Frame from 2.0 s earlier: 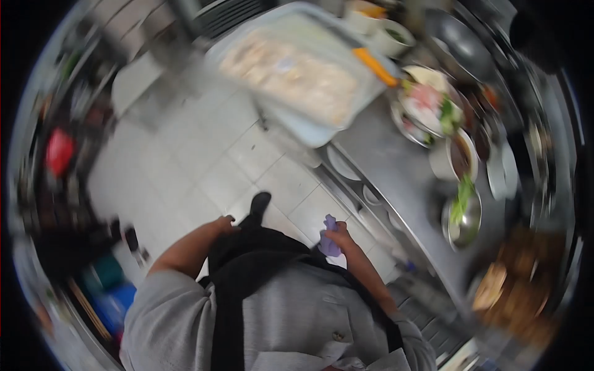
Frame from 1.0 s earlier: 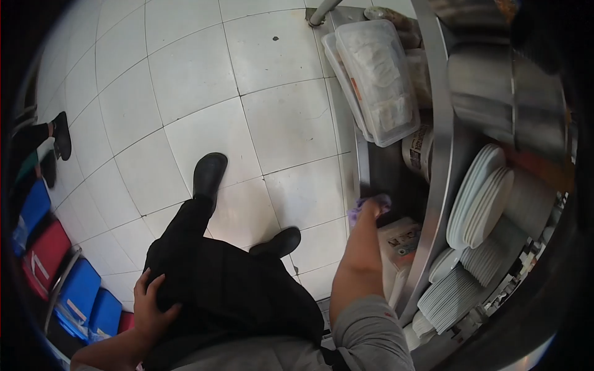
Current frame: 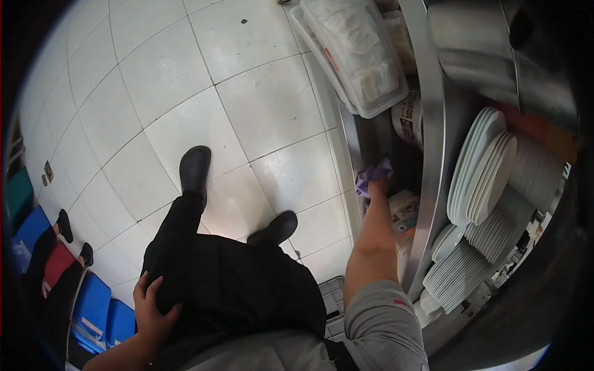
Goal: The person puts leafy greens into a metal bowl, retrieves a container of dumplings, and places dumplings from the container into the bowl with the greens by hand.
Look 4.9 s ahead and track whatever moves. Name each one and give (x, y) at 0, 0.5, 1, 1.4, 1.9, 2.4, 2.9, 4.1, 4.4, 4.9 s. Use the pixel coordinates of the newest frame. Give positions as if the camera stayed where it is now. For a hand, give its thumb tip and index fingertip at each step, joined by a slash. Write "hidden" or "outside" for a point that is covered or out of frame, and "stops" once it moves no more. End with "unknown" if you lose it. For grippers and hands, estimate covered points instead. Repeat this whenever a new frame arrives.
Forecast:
purple cloth: (374, 176) (226, 285) hidden hidden hidden hidden hidden hidden hidden hidden
left hand: (177, 307)/(159, 279) (184, 298)/(167, 270) (58, 305)/(48, 259) unknown
right hand: (365, 169)/(377, 165) (249, 288)/(227, 270) unknown

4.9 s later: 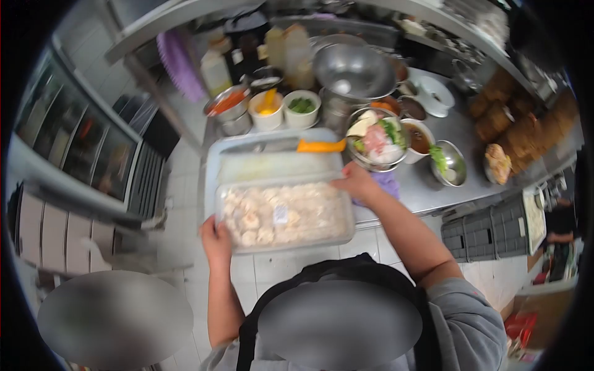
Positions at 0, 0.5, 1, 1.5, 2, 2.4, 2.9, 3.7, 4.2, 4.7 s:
clear plastic lid: (283, 214) (285, 211) (281, 206) (313, 111) (357, 68) stops
handful of dumplings: hidden hidden hidden hidden hidden (283, 208) (270, 201) (415, 162) (472, 158) (463, 156)
left hand: (221, 222)/(214, 213) (229, 191)/(218, 188) (223, 177)/(208, 164) (176, 232)/(164, 222) (244, 240)/(230, 233) (243, 250)/(232, 243) (238, 256)/(234, 249) (407, 154)/(401, 148) (464, 143)/(462, 147) (459, 159)/(452, 152)
right hand: (331, 183)/(344, 173) (328, 184)/(342, 167) (326, 164)/(343, 156) (393, 97)/(388, 94) (397, 85)/(395, 86) (404, 135)/(402, 127) (269, 214)/(262, 188) (419, 175)/(422, 149) (470, 165)/(475, 154) (464, 159)/(463, 148)

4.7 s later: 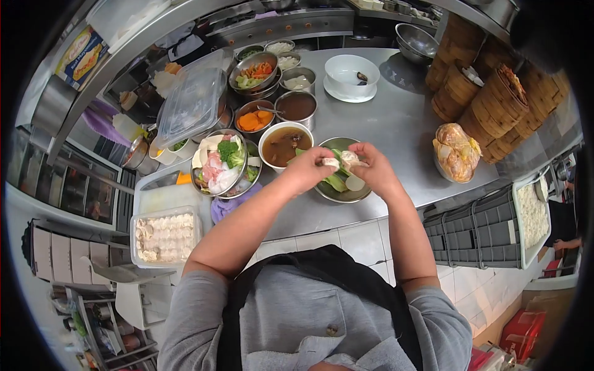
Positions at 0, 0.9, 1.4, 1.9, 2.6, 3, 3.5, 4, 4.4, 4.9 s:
metal bowl with leafy greens: (343, 172) (343, 172) (343, 172) (343, 172) (343, 172) (343, 172) (343, 172) (343, 172) (343, 172) (360, 147)
handful of dumplings: (343, 160) hidden hidden hidden (297, 185) hidden hidden hidden hidden hidden
pale dumpling: hidden hidden hidden (147, 236) (174, 233) (321, 165) (348, 165) (360, 157) (359, 158) hidden
pale dumpling: hidden hidden (132, 248) (136, 243) (140, 236) (140, 233) (270, 195) (338, 165) (341, 165) hidden
left hand: (334, 166)/(332, 156) (317, 176)/(316, 156) (121, 255)/(115, 249) (143, 260)/(140, 251) (146, 259)/(143, 247) (144, 237)/(142, 231) (281, 194)/(285, 181) (340, 168)/(337, 153) (299, 205)/(298, 198) (250, 212)/(240, 204)
right hand: (352, 163)/(352, 146) (341, 127)/(339, 122) (147, 257)/(139, 253) (145, 242)/(142, 234) (170, 244)/(166, 232) (318, 159)/(308, 153) (356, 165)/(352, 156) (366, 146)/(369, 142) (383, 163)/(387, 162) (386, 150)/(382, 153)

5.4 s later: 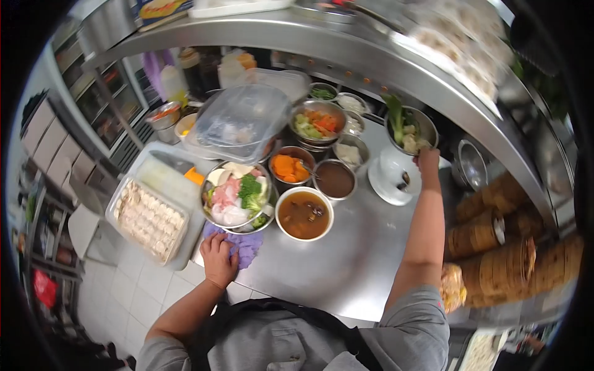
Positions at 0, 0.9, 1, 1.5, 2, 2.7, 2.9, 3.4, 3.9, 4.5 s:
purple cloth: (237, 244) (232, 240) (235, 240) (221, 241) (228, 247) stops
clear plastic lid: (237, 122) (237, 122) (237, 122) (233, 115) (148, 172) (149, 215) (148, 216) stops
metal bowl with leafy greens: (411, 130) (387, 129) (383, 128) stops
left hand: (235, 251)/(230, 243) (230, 252)/(231, 241) (231, 251)/(228, 240) (202, 263)/(199, 250) (82, 183)/(97, 177) (114, 196)/(114, 196) (114, 198)/(114, 197) (115, 202)/(116, 199) (118, 202)/(119, 200) (111, 200)/(108, 191)
right hand: (421, 147)/(421, 144) (398, 126)/(405, 125) (402, 115)/(407, 115) (252, 142)/(251, 156) (179, 216)/(187, 209) (178, 219)/(185, 217) (176, 219)/(182, 217) (174, 207)/(181, 207) (183, 217)/(186, 213) (253, 161)/(258, 154)

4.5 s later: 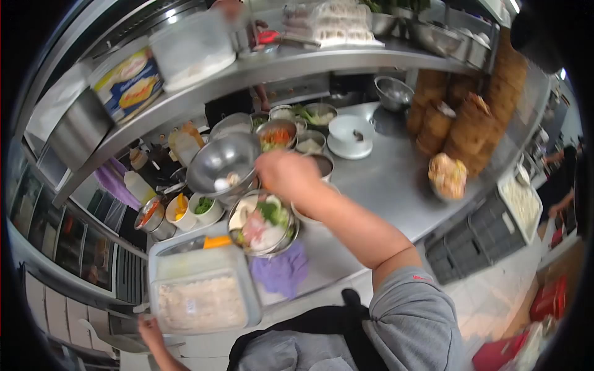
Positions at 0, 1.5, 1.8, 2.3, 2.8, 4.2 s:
metal bowl with leafy greens: (318, 114) (342, 81) (384, 142) (340, 247) stops
small bunch of dumplings: hidden hidden hidden (344, 257) (335, 251) (347, 241)
left hand: (152, 316)/(143, 310) (205, 290)/(200, 284) (277, 255)/(280, 248) (295, 302)/(297, 290) (322, 269)/(306, 252) (158, 324)/(159, 326)
right hand: (267, 173)/(266, 168) (353, 80)/(356, 85) (403, 132)/(398, 134) (364, 248)/(367, 247) (340, 265)/(327, 238) (346, 242)/(343, 230)

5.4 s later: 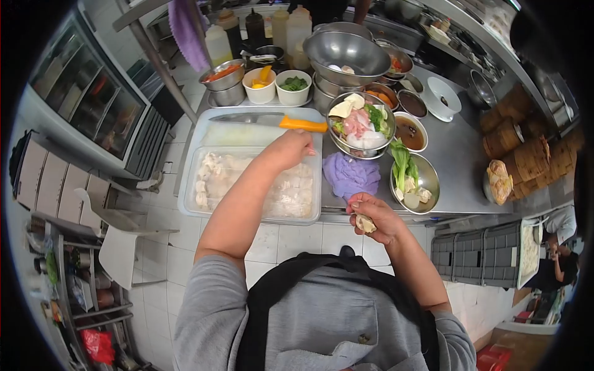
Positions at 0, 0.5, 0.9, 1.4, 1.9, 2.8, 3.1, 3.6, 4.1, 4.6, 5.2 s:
clear plastic lid: (252, 183) (253, 167) (258, 160) (250, 156) (249, 159) (274, 165) (270, 162) (263, 166) (273, 167) (264, 183) (320, 173)
metal bowl with leafy greens: (414, 183) (414, 183) (414, 183) (414, 183) (414, 183) (414, 183) (414, 183) (414, 183) (414, 183) (414, 183) (450, 168)
small bunch of dumplings: (365, 223) (311, 185) (307, 177) (307, 177) (307, 177) (307, 177) hidden hidden hidden hidden hidden
pale dumpling: hidden hidden hidden (420, 171) (363, 178) hidden hidden hidden hidden hidden hidden
pair of pale dumplings: hidden hidden hidden (426, 194) (426, 194) (424, 185) (393, 191) (417, 171) hidden hidden hidden
left hand: (312, 152)/(308, 147) (277, 112)/(281, 103) (282, 109)/(283, 103) (263, 93)/(262, 89) (262, 94)/(266, 89) (292, 111)/(291, 107) (286, 111)/(289, 107) (289, 110)/(289, 105) (295, 116)/(296, 112) (314, 152)/(311, 149) (362, 155)/(359, 147)
right hand: (355, 202)/(351, 200) (314, 178)/(307, 169) (421, 179)/(419, 170) (422, 179)/(424, 169) (366, 180)/(356, 167) (426, 191)/(423, 176) (398, 193)/(394, 185) (416, 176)/(413, 164) (289, 182)/(284, 166) (440, 189)/(441, 183) (472, 178)/(467, 178)

